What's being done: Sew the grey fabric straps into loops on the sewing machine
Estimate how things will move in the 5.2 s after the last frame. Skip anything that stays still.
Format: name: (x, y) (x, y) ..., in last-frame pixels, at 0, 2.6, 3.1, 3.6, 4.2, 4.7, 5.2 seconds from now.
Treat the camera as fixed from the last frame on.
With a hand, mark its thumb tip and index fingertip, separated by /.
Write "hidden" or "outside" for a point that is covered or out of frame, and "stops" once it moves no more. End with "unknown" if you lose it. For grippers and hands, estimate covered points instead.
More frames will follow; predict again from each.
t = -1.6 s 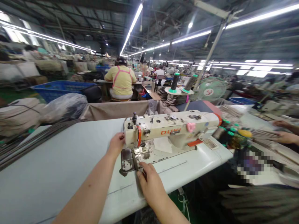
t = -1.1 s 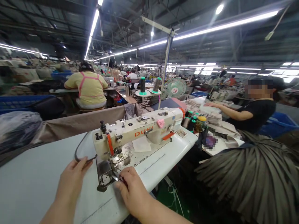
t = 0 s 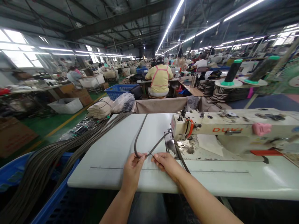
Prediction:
grey fabric strap: (180, 156) hidden hidden (179, 150) (180, 153) (179, 152) (177, 146)
small thread snips: (153, 156) hidden hidden (187, 169) (192, 170) stops
left hand: (144, 156)/(142, 156) (135, 155)/(135, 146) unknown

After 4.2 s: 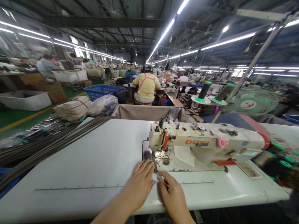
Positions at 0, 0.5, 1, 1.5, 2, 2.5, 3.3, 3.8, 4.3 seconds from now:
grey fabric strap: (155, 164) (154, 162) (153, 156) (148, 147) (143, 140) (139, 132) (137, 141) (132, 149) (130, 150)
small thread snips: (165, 183) (165, 183) (165, 184) (166, 184) (165, 184) (165, 184) (168, 183) (176, 190) outside
left hand: (153, 180)/(155, 166) (153, 170)/(154, 160) (151, 166)/(154, 157) (152, 149)/(156, 147) (153, 147)/(156, 144) (148, 154)/(150, 155) (154, 164)/(155, 167) (156, 180)/(159, 166) (154, 179)/(156, 173)
right hand: (162, 179)/(158, 173) (163, 180)/(158, 175) (163, 180)/(158, 177) (164, 181)/(159, 178) (164, 183)/(159, 180) (164, 183)/(159, 180) (164, 181)/(160, 178) (168, 183)/(164, 185) (235, 219)/(221, 219)

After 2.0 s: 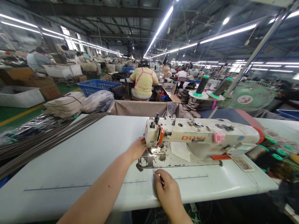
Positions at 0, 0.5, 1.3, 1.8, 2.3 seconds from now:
grey fabric strap: (140, 136) (135, 129) (133, 138) (128, 145) (126, 147)
small thread snips: (161, 180) (161, 180) (163, 179) (171, 186) (235, 222)
left hand: (149, 144)/(153, 140) (144, 150)/(146, 151) (150, 160)/(151, 163) (152, 176)/(155, 162) (150, 174)/(152, 169)
right hand: (160, 179)/(155, 175) (160, 179)/(155, 176) (160, 177)/(156, 173) (163, 179)/(160, 180) (228, 210)/(214, 210)

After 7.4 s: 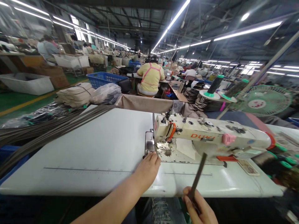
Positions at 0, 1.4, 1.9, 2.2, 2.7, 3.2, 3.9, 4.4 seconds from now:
grey fabric strap: (154, 128) (155, 118) (155, 118) (154, 119) (154, 119) (144, 120) (126, 129) (119, 130)
grey fabric strap: (198, 177) (164, 169) (158, 160) (158, 158) (157, 157) (158, 154) (157, 150) (157, 150)
small thread snips: (196, 207) (173, 194) (164, 176) (163, 174) (163, 170) (163, 168) (141, 154) (146, 157)
left hand: (155, 163)/(160, 159) (151, 142)/(154, 139) (159, 136)/(158, 129) unknown
right hand: (185, 199)/(183, 193) (169, 189)/(166, 174) (161, 175)/(159, 164) (161, 173)/(158, 163) (160, 169)/(158, 159) (159, 165)/(156, 164) (141, 150)/(137, 158) (140, 158)/(144, 161)

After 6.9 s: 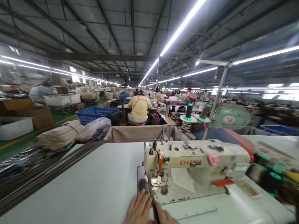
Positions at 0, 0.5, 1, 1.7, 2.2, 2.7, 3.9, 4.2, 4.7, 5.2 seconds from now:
grey fabric strap: (152, 194) (153, 199) (153, 205) (152, 197) (150, 192) (149, 184) (137, 153) (130, 156) (130, 159) (129, 165)
small thread snips: hidden hidden (169, 211) (171, 211) (170, 214) (172, 214) stops

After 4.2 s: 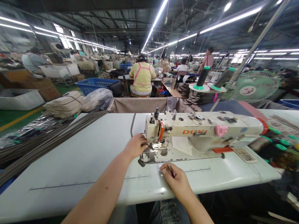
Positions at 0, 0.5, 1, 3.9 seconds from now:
grey fabric strap: (132, 125) (132, 127) (131, 132) (153, 158)
small thread snips: (171, 171) (170, 171) (171, 172) outside
left hand: (147, 145)/(148, 144) (146, 148)/(148, 149) (150, 155)/(150, 155) (152, 168)/(154, 163)
right hand: (163, 169)/(161, 171) (163, 169)/(161, 172) (163, 169)/(161, 172) outside

